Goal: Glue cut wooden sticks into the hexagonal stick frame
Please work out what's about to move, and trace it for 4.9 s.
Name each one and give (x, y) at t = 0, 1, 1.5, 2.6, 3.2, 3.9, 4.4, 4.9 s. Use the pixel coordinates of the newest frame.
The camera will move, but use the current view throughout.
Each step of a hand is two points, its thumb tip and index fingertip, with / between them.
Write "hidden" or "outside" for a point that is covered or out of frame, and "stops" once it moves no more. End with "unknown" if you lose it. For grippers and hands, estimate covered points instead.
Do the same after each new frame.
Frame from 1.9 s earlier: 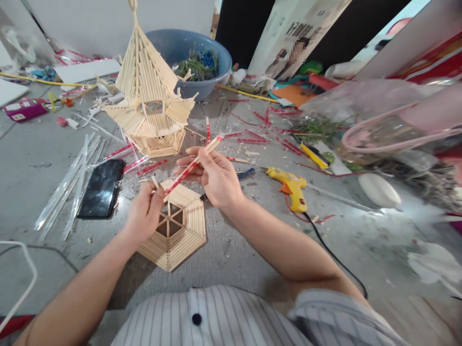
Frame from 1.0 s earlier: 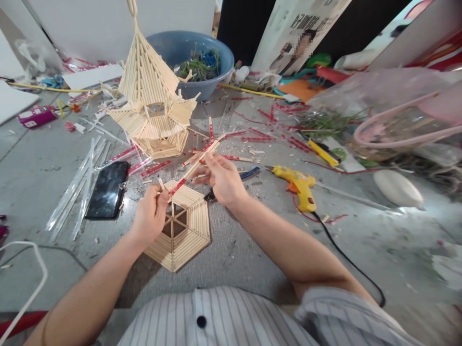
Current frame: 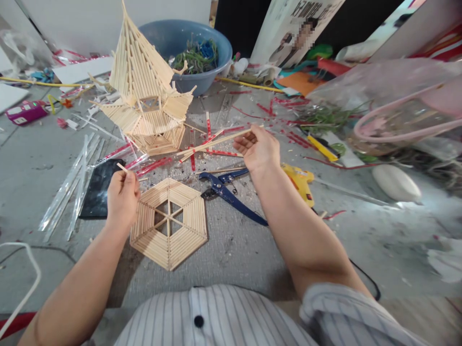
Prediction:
blue ratchet pipe cutter: (225, 191) (225, 191) (225, 191) (225, 191) (225, 191) (225, 191) (221, 186) (261, 178)
pair of long wooden chopsticks: (217, 143) (232, 135) (214, 153) (200, 174) (226, 176) stops
short cut wooden stick: (122, 167) (114, 169) hidden (166, 192) (196, 213) (205, 217) (175, 192) (180, 198)
left hand: (135, 170)/(133, 181) (126, 170)/(125, 176) unknown
right hand: (251, 121)/(249, 132) (266, 120)/(266, 124) (240, 135)/(246, 126) (206, 163)/(200, 163) (198, 219)/(197, 216) (209, 222)/(211, 211) (222, 197)/(227, 189) (272, 196)/(255, 191)

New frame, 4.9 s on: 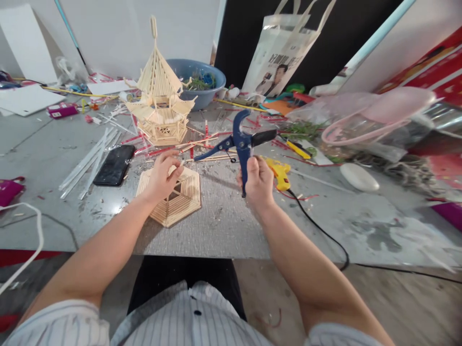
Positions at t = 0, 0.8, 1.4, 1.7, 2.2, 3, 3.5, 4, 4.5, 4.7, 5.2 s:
blue ratchet pipe cutter: (241, 146) (239, 155) (246, 158) (288, 159) (264, 163) (244, 158) (256, 159) stops
hexagonal wooden stick frame: (168, 195) (168, 195) (168, 195) (168, 195) (168, 195) (168, 195) (168, 195) (169, 193) (180, 200) stops
short cut wooden stick: (180, 165) hidden hidden (212, 199) (221, 210) (194, 176) (201, 181) (199, 187) (197, 191) (196, 193) (192, 193)
left hand: (181, 168)/(180, 171) (198, 181)/(194, 188) (206, 193)/(204, 197) (211, 202)/(208, 205) (217, 210)/(214, 214) (196, 182)/(191, 188) (201, 186)/(196, 191) (177, 174)/(177, 177) (191, 184)/(191, 187) (194, 187)/(193, 189) (186, 192)/(185, 193)
right hand: (249, 157)/(239, 164) (244, 164)/(225, 165) (260, 162)/(227, 161) (262, 173)/(254, 157) (233, 188)/(232, 162) (244, 171)/(233, 167) (254, 168)/(230, 159) (245, 165)/(236, 166) (239, 169)/(234, 165) stops

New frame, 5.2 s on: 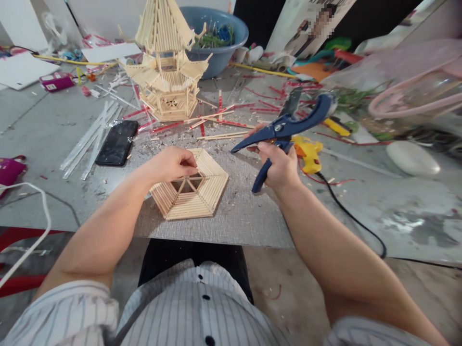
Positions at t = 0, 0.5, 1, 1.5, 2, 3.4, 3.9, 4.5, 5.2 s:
short cut wooden stick: (201, 174) (197, 185) (197, 188) stops
left hand: (195, 173)/(194, 175) (193, 186)/(191, 187) (195, 189)/(192, 192) stops
right hand: (258, 144)/(255, 142) (254, 147)/(254, 145) (255, 149)/(257, 137) (255, 150)/(258, 135) (255, 150)/(259, 133) (254, 151)/(258, 135) (254, 151)/(258, 134) (254, 151)/(258, 137) (254, 151)/(258, 141)

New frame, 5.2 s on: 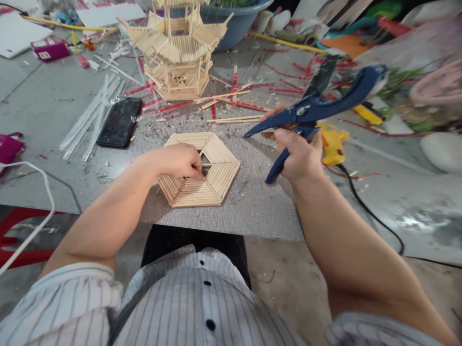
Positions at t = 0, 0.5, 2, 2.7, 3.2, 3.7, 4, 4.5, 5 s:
blue ratchet pipe cutter: (305, 113) (305, 113) (316, 117) (243, 146) (320, 109) (286, 111) (304, 112) (350, 122) (289, 134)
short cut wooden stick: (202, 178) (202, 178) hidden (220, 141) (226, 150) (233, 159) (240, 164) (244, 184) (233, 153)
left hand: (201, 179)/(197, 181) (201, 180)/(197, 181) (209, 155)/(205, 161) (220, 142)/(218, 149) (225, 153)/(220, 158) (231, 157)/(226, 163) (235, 165)/(235, 167) (244, 186)/(240, 186) (230, 155)/(229, 160)
right hand: (274, 134)/(279, 123) (274, 135)/(278, 125) (278, 133)/(281, 120) (242, 156)/(244, 137) (306, 122)/(271, 119) (311, 104)/(275, 129) (301, 119)/(293, 121) (278, 145)/(323, 90) unknown

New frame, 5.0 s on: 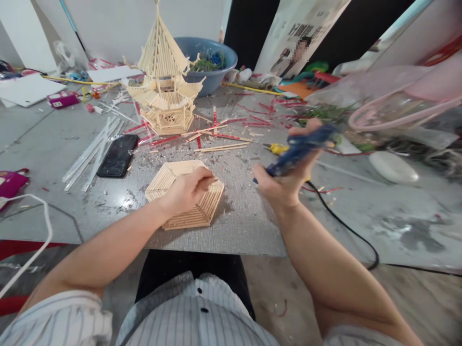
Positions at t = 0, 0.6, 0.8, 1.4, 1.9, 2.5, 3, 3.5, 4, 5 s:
blue ratchet pipe cutter: (257, 163) (231, 168) (224, 172) stops
short cut wooden stick: (216, 180) (204, 169) (208, 173) stops
left hand: (214, 181)/(213, 185) (205, 166)/(200, 174) (209, 171)/(204, 177) (209, 169)/(206, 178) (211, 166)/(206, 176) (211, 166)/(205, 177) (210, 172)/(203, 181) (211, 173)/(204, 183) (213, 174)/(204, 185) (213, 175)/(204, 187)

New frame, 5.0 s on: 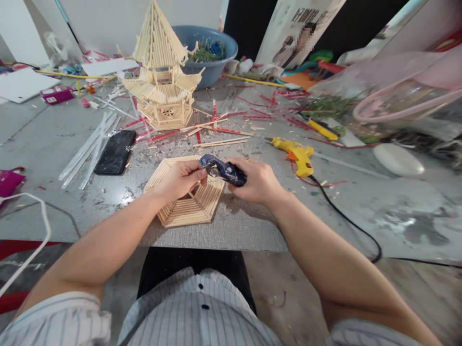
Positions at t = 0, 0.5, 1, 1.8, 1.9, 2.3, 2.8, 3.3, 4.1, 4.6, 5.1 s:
blue ratchet pipe cutter: (225, 169) (224, 170) (223, 168) (225, 168) (224, 168) (224, 168) (223, 169) (224, 170) (226, 165) (237, 159) (235, 163)
short cut wooden stick: (209, 167) (208, 169) (209, 169) (207, 167) (207, 168) (207, 169) (206, 169) (206, 170) (210, 168) (200, 189) (193, 197)
left hand: (213, 170)/(204, 183) (209, 171)/(203, 183) (210, 170)/(205, 182) (209, 170)/(205, 175) (209, 170)/(205, 175) (208, 171)/(207, 176) (208, 171)/(207, 177) (208, 173)/(205, 177) (208, 170)/(207, 174) (197, 191)/(194, 194) (190, 199)/(187, 201)
right hand: (228, 183)/(220, 166) (228, 184)/(224, 171) (227, 182)/(226, 172) (228, 179)/(223, 160) (226, 180)/(222, 162) (226, 180)/(222, 163) (226, 181)/(221, 164) (227, 184)/(223, 170) (229, 178)/(227, 164) (227, 173)/(237, 152) (226, 175)/(235, 156)

